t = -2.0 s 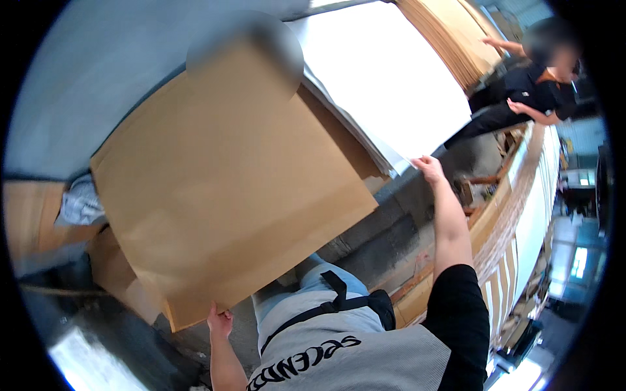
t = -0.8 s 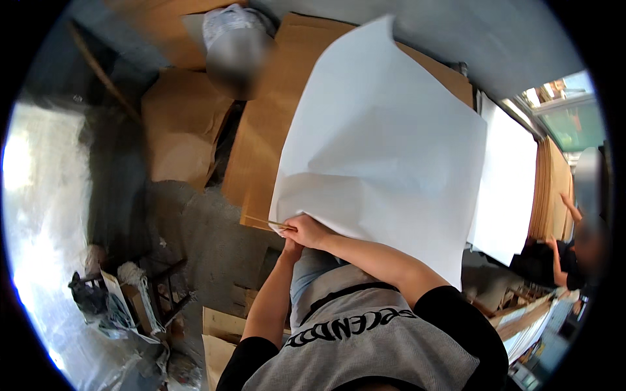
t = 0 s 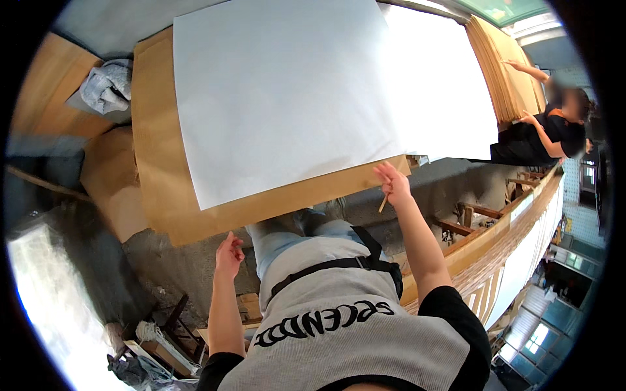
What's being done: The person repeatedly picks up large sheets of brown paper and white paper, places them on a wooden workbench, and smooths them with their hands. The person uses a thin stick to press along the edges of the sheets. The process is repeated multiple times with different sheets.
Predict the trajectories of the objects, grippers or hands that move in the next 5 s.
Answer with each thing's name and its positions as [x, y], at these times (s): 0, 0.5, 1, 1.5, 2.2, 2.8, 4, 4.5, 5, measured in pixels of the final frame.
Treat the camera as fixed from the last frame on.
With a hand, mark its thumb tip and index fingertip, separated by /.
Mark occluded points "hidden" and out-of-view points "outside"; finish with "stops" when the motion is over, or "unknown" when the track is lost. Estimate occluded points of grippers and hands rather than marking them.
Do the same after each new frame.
large white paper sheet: [286, 98] [281, 90] [257, 128] [259, 132] [278, 127] [287, 116] [450, 198] [422, 307] [391, 368]
large brown paper sheet: [181, 205] [174, 174] [162, 180] [164, 186] [147, 162] [144, 145] [371, 98] outside outside
thin wooden stick: [384, 200] [401, 158] [409, 186] [403, 197] [429, 191] [387, 189] [459, 281] outside outside
left hand: [228, 233]/[234, 238] [212, 191]/[213, 194] [200, 232]/[200, 239] [199, 229]/[202, 235] [192, 231]/[194, 237] [183, 233]/[189, 235] unknown
right hand: [388, 165]/[385, 162] [407, 134]/[401, 139] [404, 158]/[402, 161] [402, 168]/[400, 171] [421, 178]/[415, 184] [378, 181]/[375, 186] [459, 271]/[445, 263] unknown

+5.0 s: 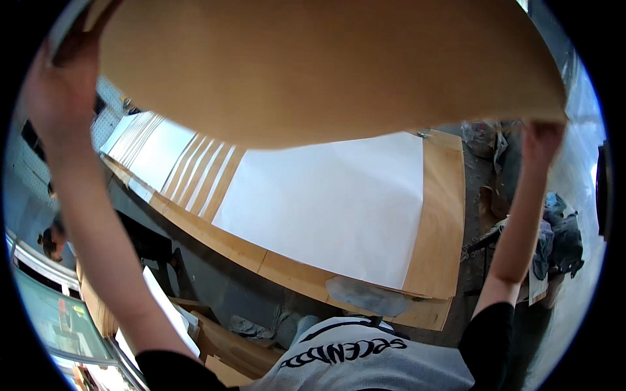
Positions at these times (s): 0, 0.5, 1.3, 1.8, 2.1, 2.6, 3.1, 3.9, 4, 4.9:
large white paper sheet: [298, 220] [345, 167] [347, 186] [341, 196] [338, 198] [341, 198] [343, 200] [350, 204] [353, 204] [350, 194]
large brown paper sheet: [323, 68] [249, 122] [264, 164] [258, 171] [261, 173] [261, 175] [261, 172] [256, 162] [257, 158] [257, 164]
thin wooden stick: [405, 244] [434, 278] [429, 290] [426, 291] [426, 290] [426, 294] [424, 294] [415, 292] [413, 294] [383, 299]
right hand: [560, 114]/[550, 107] [437, 267]/[429, 270] [425, 283]/[422, 283] [424, 282]/[420, 282] [426, 280]/[422, 280] [428, 282]/[424, 281] [425, 282]/[422, 282] [410, 283]/[407, 288] [407, 286]/[404, 290] [381, 305]/[378, 311]

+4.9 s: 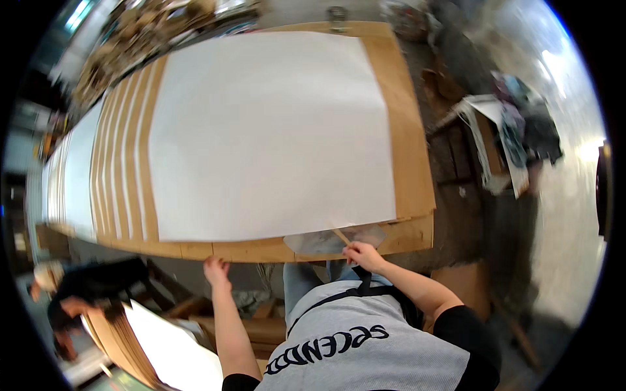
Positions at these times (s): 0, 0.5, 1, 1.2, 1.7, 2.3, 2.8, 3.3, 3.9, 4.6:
bunch of brown paper sheets: hidden [313, 375] [313, 375] [313, 375] [318, 376] [317, 376] [316, 375] [311, 371] [314, 371] [310, 362]
thin wooden stick: [347, 242] [288, 267] [298, 370] [341, 388] outside outside [362, 390] [354, 388] [339, 381] [274, 351]
left hand: [215, 256]/[215, 256] [300, 318]/[299, 313] [363, 355]/[360, 355] [380, 360]/[378, 364] [403, 344]/[404, 348] [395, 347]/[394, 348] [398, 351]/[397, 352] [390, 357]/[391, 358] [387, 361]/[385, 355] [348, 356]/[344, 352]
right hand: [347, 250]/[347, 256] [299, 268]/[304, 268] [297, 371]/[296, 369] [338, 389]/[342, 388] outside/[358, 390] [373, 390]/[371, 388] [365, 389]/[364, 387] [360, 388]/[360, 384] [336, 382]/[334, 379] [283, 358]/[285, 352]

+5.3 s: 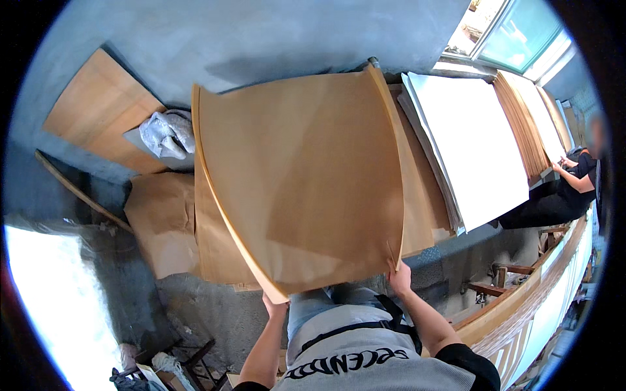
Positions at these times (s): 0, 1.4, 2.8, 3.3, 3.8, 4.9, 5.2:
bunch of brown paper sheets: [303, 186] [290, 174] hidden hidden hidden outside outside
thin wooden stick: [399, 259] [399, 243] hidden hidden outside outside outside
left hand: [273, 280]/[274, 277] [261, 257]/[269, 264] unknown
right hand: [389, 257]/[389, 259] [391, 237]/[389, 248] unknown

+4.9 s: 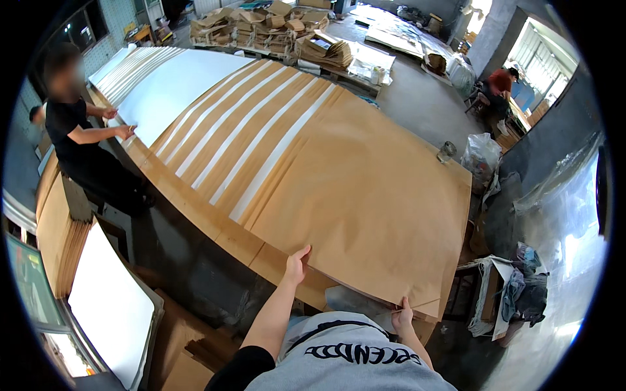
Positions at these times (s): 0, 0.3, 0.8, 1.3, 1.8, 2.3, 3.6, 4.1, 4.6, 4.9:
bunch of brown paper sheets: [367, 200] [363, 197] [361, 204] [362, 206] [359, 206] [365, 214] [365, 203] [359, 209] [360, 199] [364, 197]
thin wooden stick: [419, 306] [418, 305] [418, 306] [414, 311] [406, 312] [422, 307] [392, 313] [409, 317] [335, 239] [285, 205]
left hand: [306, 247]/[308, 244] [296, 243]/[298, 241] [258, 228]/[259, 236] [258, 228]/[258, 235] [260, 229]/[255, 235] [262, 231]/[267, 240] [263, 227]/[266, 242] [277, 232]/[276, 244] [288, 238]/[290, 242] [292, 237]/[294, 242]
right hand: [406, 297]/[402, 294] [408, 296]/[404, 294] [411, 296]/[405, 293] [410, 298]/[405, 294] [406, 299]/[403, 295] [417, 297]/[409, 301] [394, 304]/[383, 302] [410, 304]/[402, 304] [344, 244]/[342, 240] [282, 205]/[278, 202]

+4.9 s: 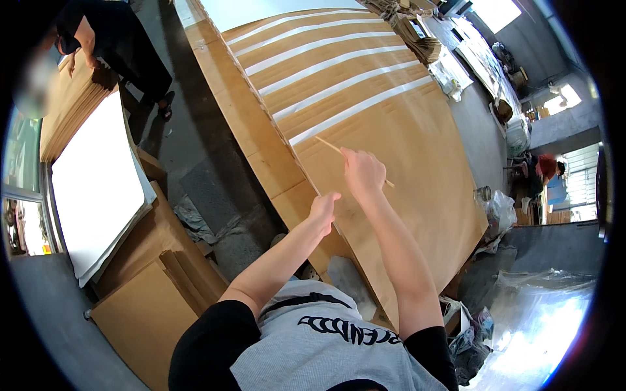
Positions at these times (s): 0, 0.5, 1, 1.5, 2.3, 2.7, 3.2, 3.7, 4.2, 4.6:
thin wooden stick: [353, 161] [347, 168] [366, 174] [353, 301] hidden hidden hidden [398, 209] [199, 235] [176, 268]
flat gray metal plate: [351, 285] [351, 285] [351, 285] [344, 281] [340, 284] [341, 301] [314, 307] [358, 198] [358, 198] hidden
left hand: [338, 194]/[332, 198] [341, 191]/[331, 194] [322, 186]/[318, 191] [307, 243]/[307, 242] [302, 254]/[301, 237] [293, 284]/[289, 272] [262, 299]/[256, 287] [221, 316]/[220, 311] [217, 321]/[218, 317] [233, 327]/[233, 323]
right hand: [351, 160]/[347, 155] [347, 163]/[343, 163] [364, 175]/[360, 169] [346, 302]/[348, 296] [346, 305]/[350, 296] [347, 313]/[351, 297] [335, 292]/[336, 288] [391, 219]/[387, 215] [206, 245]/[209, 247] [179, 275]/[188, 271]

